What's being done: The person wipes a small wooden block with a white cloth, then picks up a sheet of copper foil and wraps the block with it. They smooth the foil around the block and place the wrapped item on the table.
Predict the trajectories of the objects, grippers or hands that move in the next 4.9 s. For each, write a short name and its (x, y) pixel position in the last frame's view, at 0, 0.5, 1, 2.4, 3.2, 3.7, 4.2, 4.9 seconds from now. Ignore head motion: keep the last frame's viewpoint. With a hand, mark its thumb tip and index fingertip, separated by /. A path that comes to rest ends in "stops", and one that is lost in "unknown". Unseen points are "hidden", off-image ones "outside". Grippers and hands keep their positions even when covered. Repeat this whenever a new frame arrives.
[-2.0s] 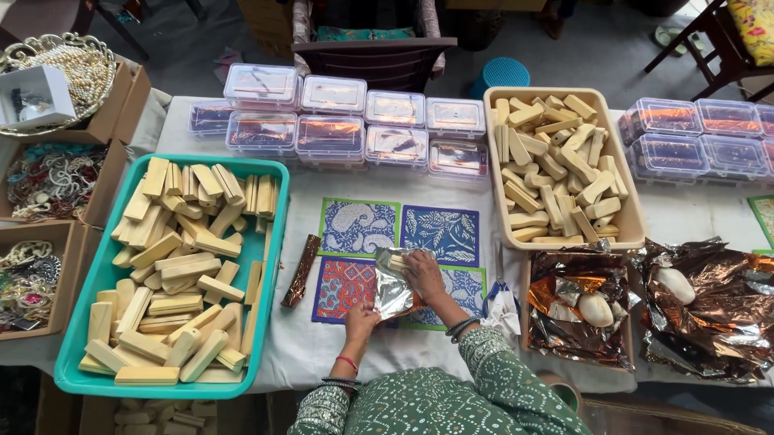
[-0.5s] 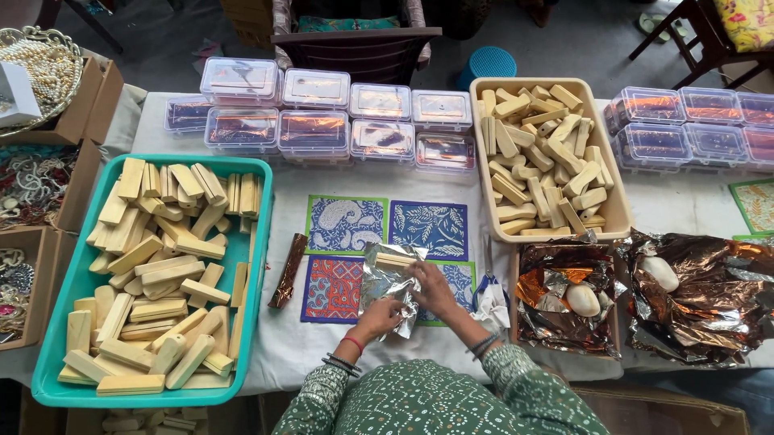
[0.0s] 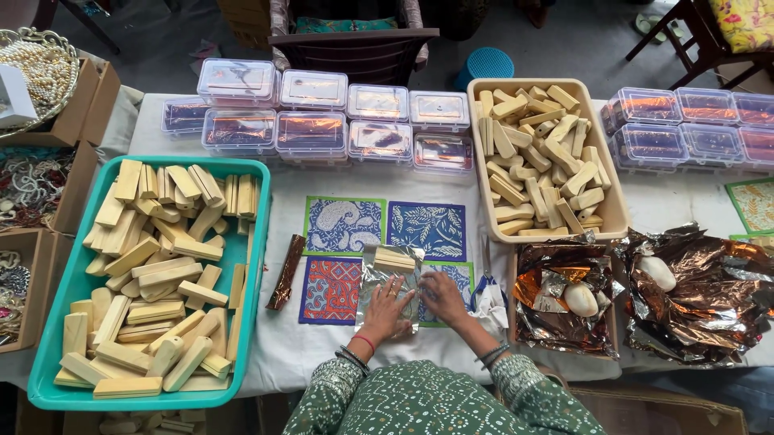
left hand: (410, 323)/(413, 290) (410, 324)/(414, 290) (413, 324)/(413, 292) (400, 306)/(394, 285) (393, 300)/(392, 274) (380, 318)/(389, 277) (402, 313)/(389, 277) (381, 307)/(390, 277)
right hand: (420, 294)/(420, 284) (401, 255)/(400, 239) (406, 262)/(404, 258) (409, 284)/(405, 276) (418, 289)/(416, 283) (423, 272)/(430, 267) (404, 280)/(417, 255) (405, 277)/(404, 268)

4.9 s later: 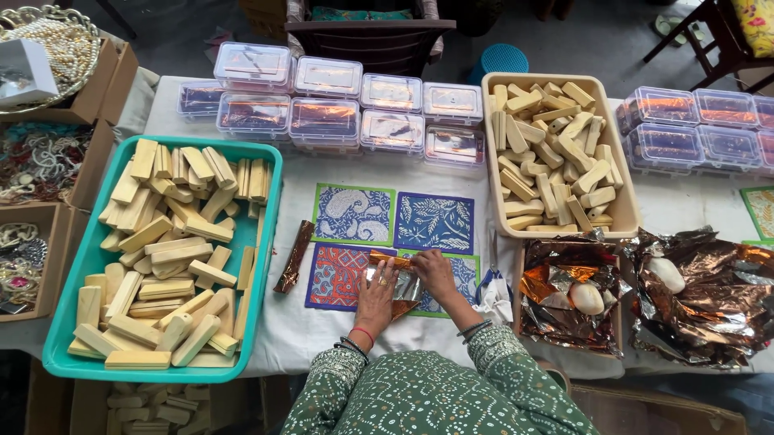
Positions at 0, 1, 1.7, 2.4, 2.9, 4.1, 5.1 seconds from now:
copper foil sheet with silver backing: (398, 278) (396, 278) (396, 250) (402, 246) (399, 246) (391, 243) (391, 259)
left hand: (386, 298)/(396, 268) (392, 268)/(393, 254) (391, 242)/(391, 227) (392, 238)/(392, 227) (388, 234)/(391, 229) (394, 272)/(404, 253) (408, 298)/(414, 294)
right hand: (411, 268)/(410, 260) (412, 271)/(413, 259) (414, 241)/(413, 230) (418, 252)/(425, 256) (414, 234)/(411, 221) (411, 243)/(408, 232) (415, 248)/(410, 235)

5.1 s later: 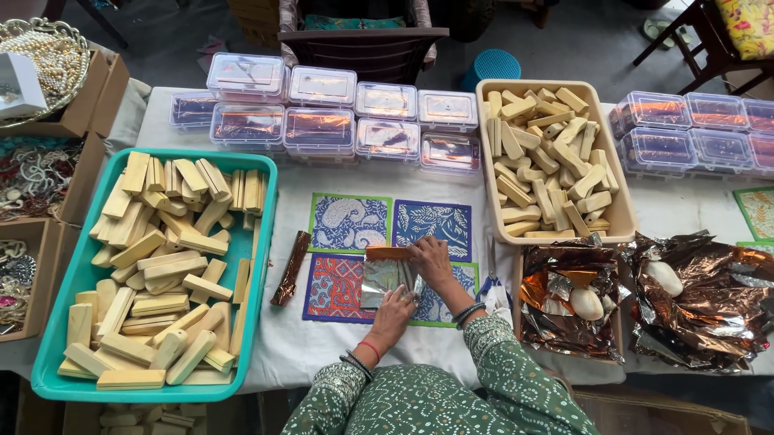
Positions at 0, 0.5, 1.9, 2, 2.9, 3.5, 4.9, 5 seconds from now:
left hand: (406, 310)/(412, 306) (415, 330)/(417, 305) (413, 337)/(417, 306) (414, 339)/(416, 305) (420, 344)/(419, 305) stops
right hand: (413, 259)/(407, 246) (409, 260)/(404, 247) (398, 268)/(398, 250) (397, 270)/(395, 256) (401, 262)/(404, 256) (406, 276)/(403, 259) (402, 291)/(397, 280) (405, 288)/(399, 273)

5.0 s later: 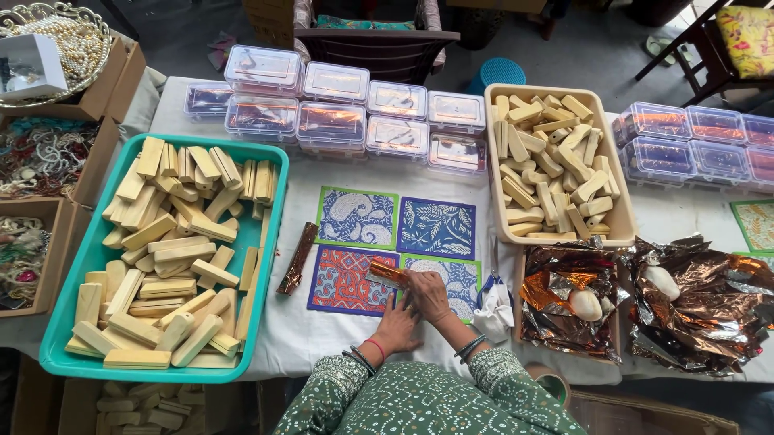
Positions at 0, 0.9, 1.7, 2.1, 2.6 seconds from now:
copper foil sheet with silver backing: (387, 273) (392, 282) (349, 267) (315, 245) (316, 244)
left hand: (422, 344)/(422, 305) (386, 281)/(391, 261) (348, 289)/(336, 282) (317, 268)/(304, 266) (315, 271)/(300, 264)
right hand: (411, 283)/(406, 269) (406, 293)/(402, 281) (428, 292)/(434, 274) stops

